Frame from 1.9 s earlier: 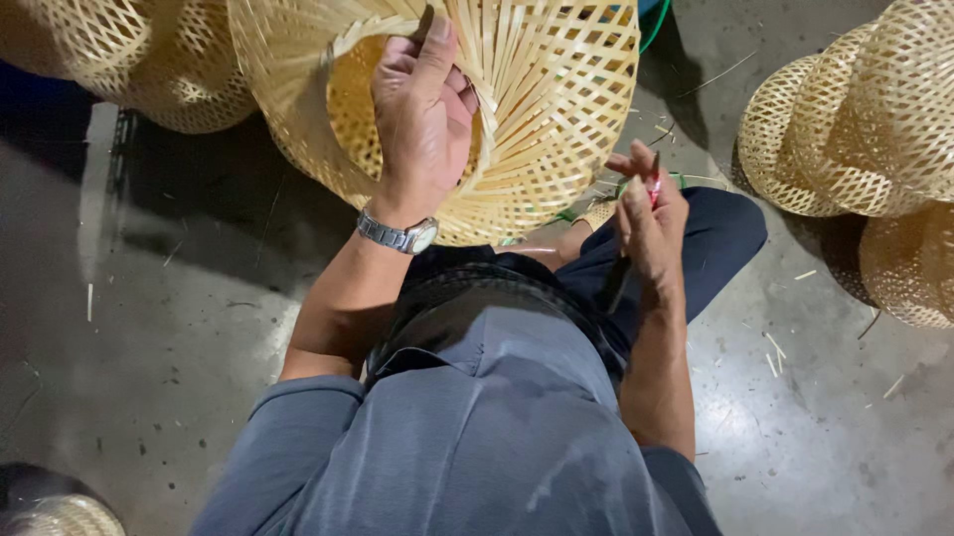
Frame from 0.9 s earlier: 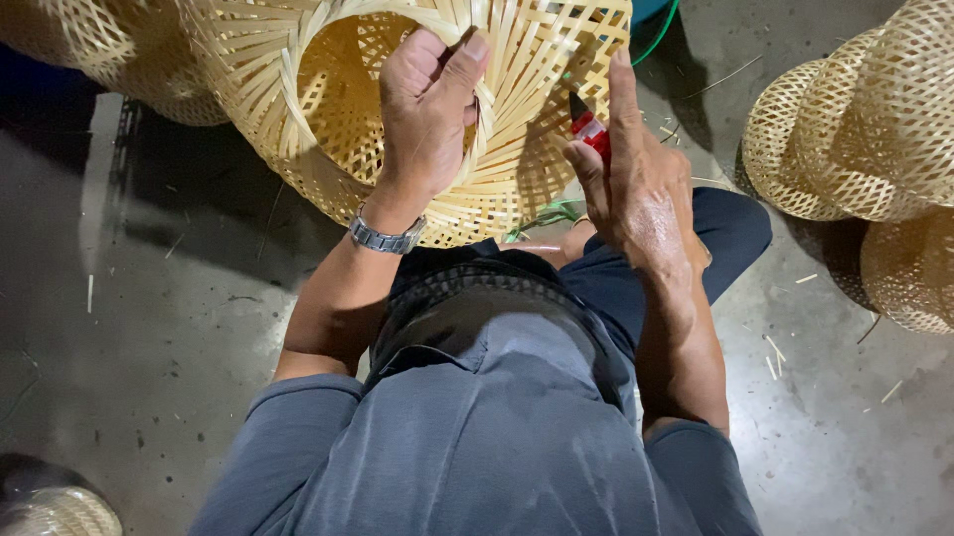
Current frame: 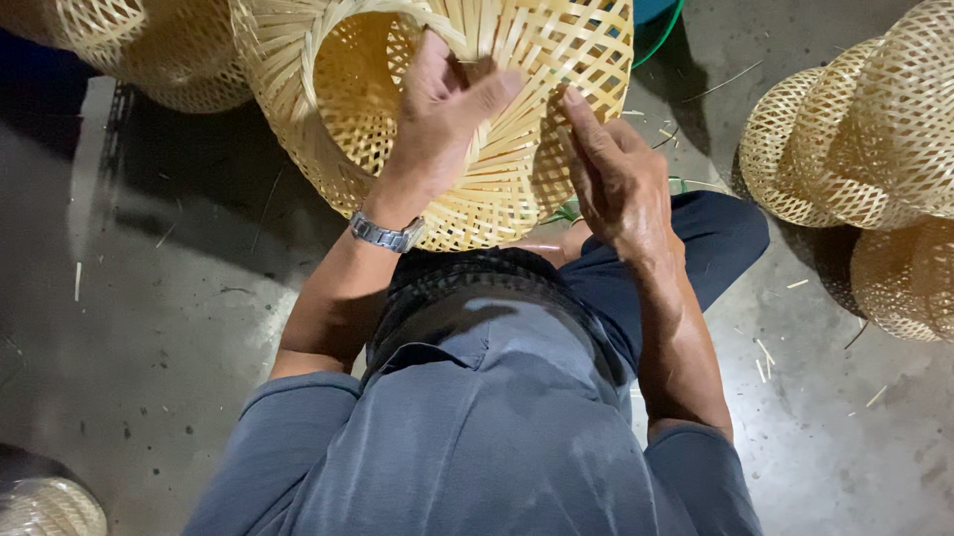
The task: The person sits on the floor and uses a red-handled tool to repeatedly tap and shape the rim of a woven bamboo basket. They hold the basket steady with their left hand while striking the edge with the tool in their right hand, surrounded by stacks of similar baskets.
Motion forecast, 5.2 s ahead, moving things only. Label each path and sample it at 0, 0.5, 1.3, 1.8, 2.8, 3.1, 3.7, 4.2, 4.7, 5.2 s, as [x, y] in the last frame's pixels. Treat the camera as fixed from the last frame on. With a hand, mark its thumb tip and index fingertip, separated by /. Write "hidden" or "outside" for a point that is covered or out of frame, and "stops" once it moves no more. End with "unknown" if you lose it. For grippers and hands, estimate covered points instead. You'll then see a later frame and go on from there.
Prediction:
woven bamboo basket: [432, 92] [431, 89] [417, 77] [417, 79] [473, 111] [465, 108] [461, 113] stops
red-handled knife: [599, 156] [732, 199] [606, 159] [608, 163] [657, 197] [674, 196] [625, 189] [621, 185] [621, 175] [637, 180]
left hand: [508, 85]/[495, 56] [508, 89]/[489, 31] [523, 95]/[498, 42] [528, 94]/[507, 33] [490, 153]/[499, 115] [479, 149]/[490, 128] [499, 157]/[509, 132] [497, 157]/[502, 149] [506, 157]/[511, 146] [509, 154]/[503, 164]
right hand: [569, 145]/[571, 93] [784, 82]/[829, 41] [577, 156]/[647, 67] [579, 159]/[598, 86] [628, 178]/[639, 127] [666, 192]/[685, 134] [600, 199]/[670, 110] [598, 198]/[663, 101] [611, 191]/[649, 93] [605, 197]/[597, 131]

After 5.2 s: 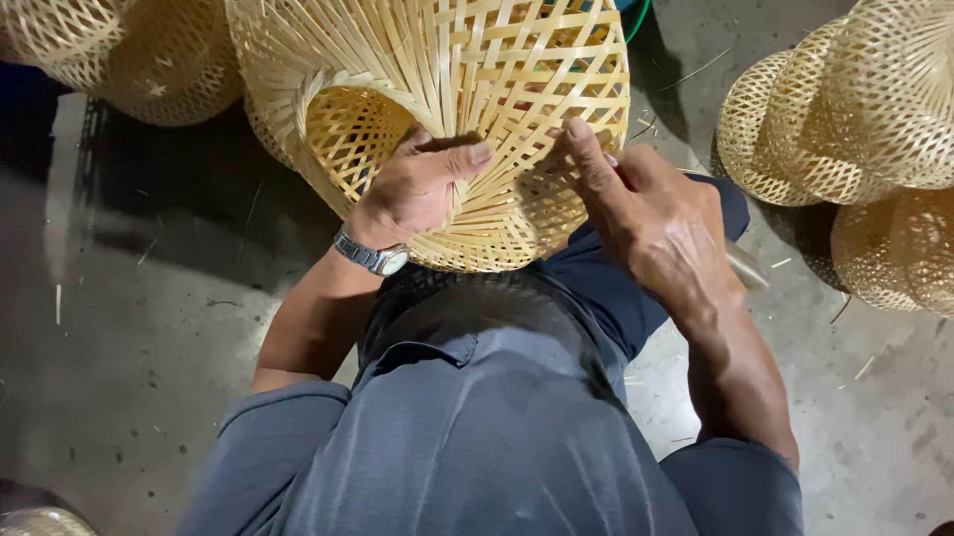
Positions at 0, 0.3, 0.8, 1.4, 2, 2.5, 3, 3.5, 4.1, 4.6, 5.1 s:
woven bamboo basket: [431, 113] [430, 110] [429, 104] [436, 102] [439, 107] [453, 106] [465, 87] [475, 98] [461, 77] [447, 73] [437, 94]
red-handled knife: [616, 168] [627, 169] [665, 154] [646, 167] [644, 177] [671, 167] [622, 204] [623, 210] [644, 184] [634, 173] [633, 170]
left hand: [484, 150]/[479, 160] [473, 150]/[493, 111] [461, 146]/[466, 144] [460, 148]/[460, 150] [455, 144]/[460, 148] [471, 134]/[469, 149] [481, 88]/[471, 93] [463, 68]/[460, 25] [482, 91]/[473, 11] [491, 108]/[469, 17] [496, 123]/[481, 51]
right hand: [585, 187]/[570, 121] [597, 177]/[592, 118] [664, 157]/[702, 81] [634, 187]/[677, 78] [625, 193]/[624, 133] [666, 147]/[688, 104] [562, 205]/[596, 134] [629, 186]/[642, 110] [631, 163]/[648, 109] [608, 157]/[634, 103] [568, 183]/[609, 104]

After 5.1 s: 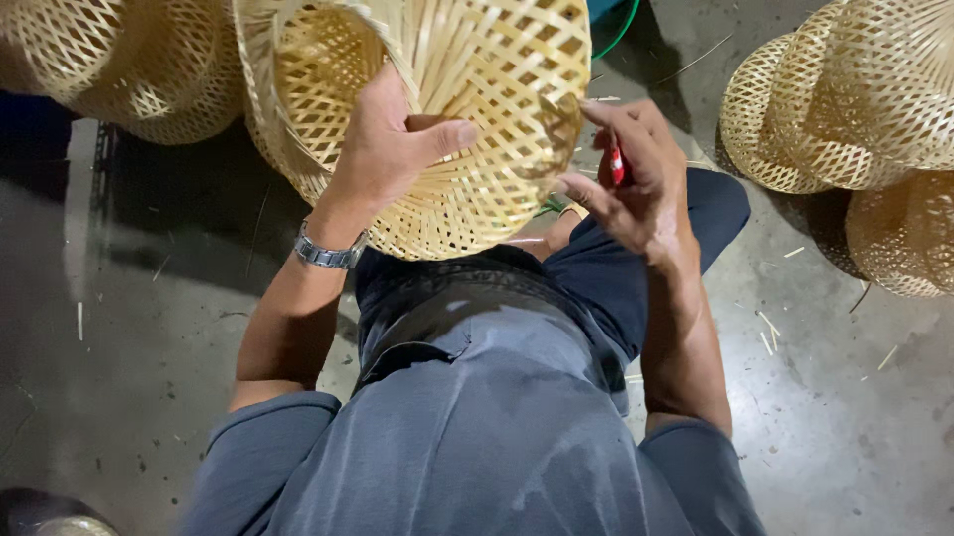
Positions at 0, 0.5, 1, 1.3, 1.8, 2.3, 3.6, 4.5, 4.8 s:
woven bamboo basket: [416, 101] [441, 122] [441, 120] [442, 119] [452, 124] [431, 101] [375, 91] [344, 88] [331, 85]
red-handled knife: [616, 167] [607, 165] [624, 167] [624, 175] [633, 181] [637, 168] [594, 167] [591, 161] [589, 158]
left hand: [473, 126]/[458, 57] [478, 154]/[471, 96] [479, 163]/[465, 105] [485, 175]/[472, 123] [464, 139]/[452, 132] [485, 139]/[485, 98] [492, 156]/[467, 104] [494, 169]/[461, 115] [496, 170]/[479, 130]
right hand: [553, 183]/[588, 103] [545, 196]/[572, 123] [551, 183]/[586, 137] [553, 190]/[585, 146] [559, 189]/[598, 156] [560, 179]/[603, 134] [570, 173]/[628, 85] [563, 178]/[617, 68] [559, 174]/[628, 62]

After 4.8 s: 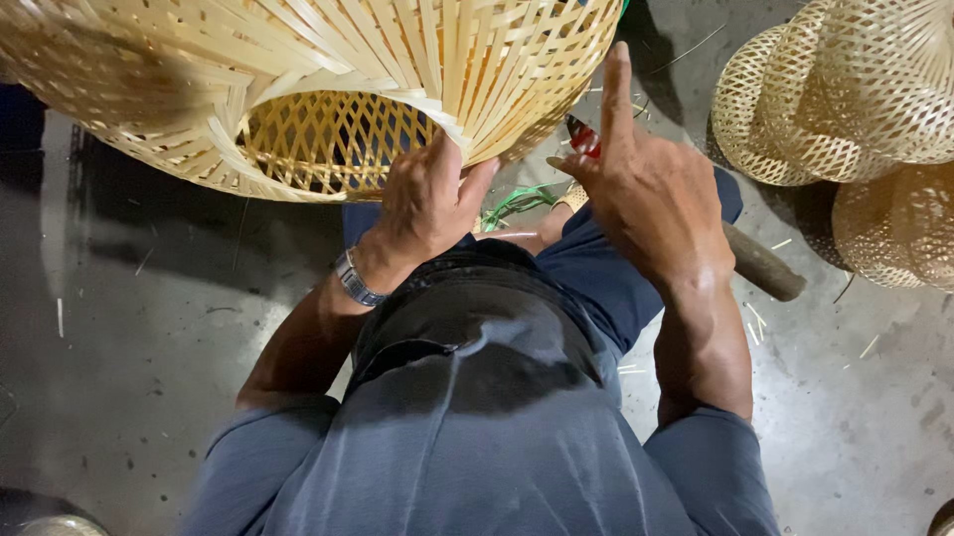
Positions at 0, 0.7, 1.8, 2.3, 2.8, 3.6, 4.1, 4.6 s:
woven bamboo basket: [320, 67] [345, 79] [359, 71] [369, 71] [368, 72] [387, 79] [385, 87] [398, 93]
red-handled knife: [590, 147] [590, 167] [588, 175] [606, 145] [616, 143] [622, 136] [604, 121] [673, 103]
left hand: [493, 159]/[477, 117] [470, 153]/[440, 98] [453, 144]/[457, 154] [459, 159]/[463, 172] [466, 160]/[455, 177] [444, 142]/[458, 129] [425, 153]/[448, 107] [459, 163]/[471, 101]
right hand: [559, 164]/[633, 48] [549, 158]/[589, 95] [545, 179]/[588, 103] [588, 167]/[635, 54] [593, 150]/[572, 79] [623, 144]/[648, 48] [595, 131]/[593, 67] [667, 101]/[696, 40]

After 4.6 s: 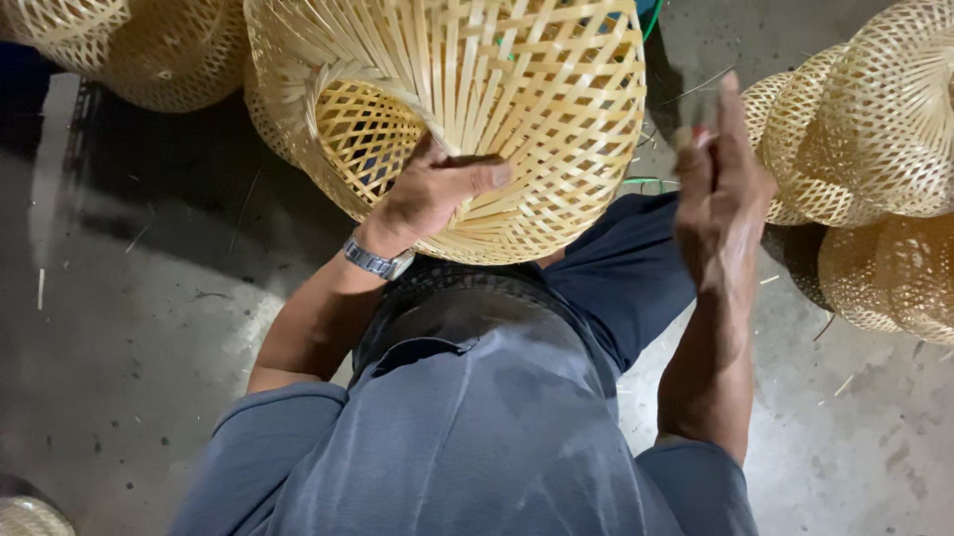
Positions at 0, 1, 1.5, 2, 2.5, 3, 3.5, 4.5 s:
woven bamboo basket: [447, 104] [397, 102] [394, 99] [386, 95] [394, 94] stops
red-handled knife: [702, 143] [586, 190] [587, 194] [593, 197] [590, 199] [589, 202] [582, 199] [737, 209]
left hand: [500, 178]/[515, 120] [535, 186]/[546, 140] [539, 181]/[541, 144] [527, 172]/[532, 138] [525, 177]/[532, 145] [523, 175]/[529, 141] [522, 174]/[524, 134] [510, 177]/[517, 132]
right hand: [697, 141]/[730, 87] [568, 200]/[616, 122] [577, 187]/[595, 142] [569, 197]/[623, 127] [564, 191]/[621, 123] [561, 193]/[620, 125] [551, 195]/[612, 121] [795, 146]/[834, 114]

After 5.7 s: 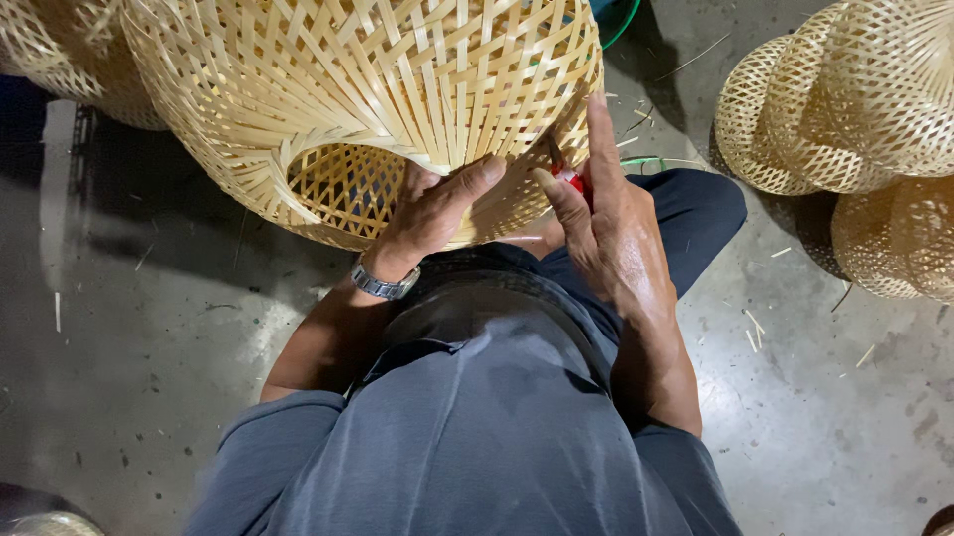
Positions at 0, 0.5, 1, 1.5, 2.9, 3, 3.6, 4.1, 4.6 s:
woven bamboo basket: [362, 92] [328, 95] [333, 97] [377, 97] [356, 90] [353, 89] [364, 86] [388, 82] [344, 66]
red-handled knife: [572, 182] [558, 154] [616, 190] [610, 192] [632, 192] [633, 188] [618, 171] [604, 157] [589, 143]
left hand: [495, 170]/[501, 128] [511, 167]/[511, 134] [496, 160]/[494, 119] [487, 157]/[488, 112] [491, 165]/[492, 127] [489, 162]/[492, 127] [486, 160]/[487, 116] [442, 134]/[432, 92] [496, 153]/[493, 107]
right hand: [544, 181]/[607, 94] [544, 152]/[569, 87] [619, 131]/[648, 86] [614, 133]/[611, 103] [632, 120]/[651, 79] [618, 137]/[638, 89] [607, 138]/[626, 84] [586, 162]/[632, 78] [570, 139]/[607, 61]

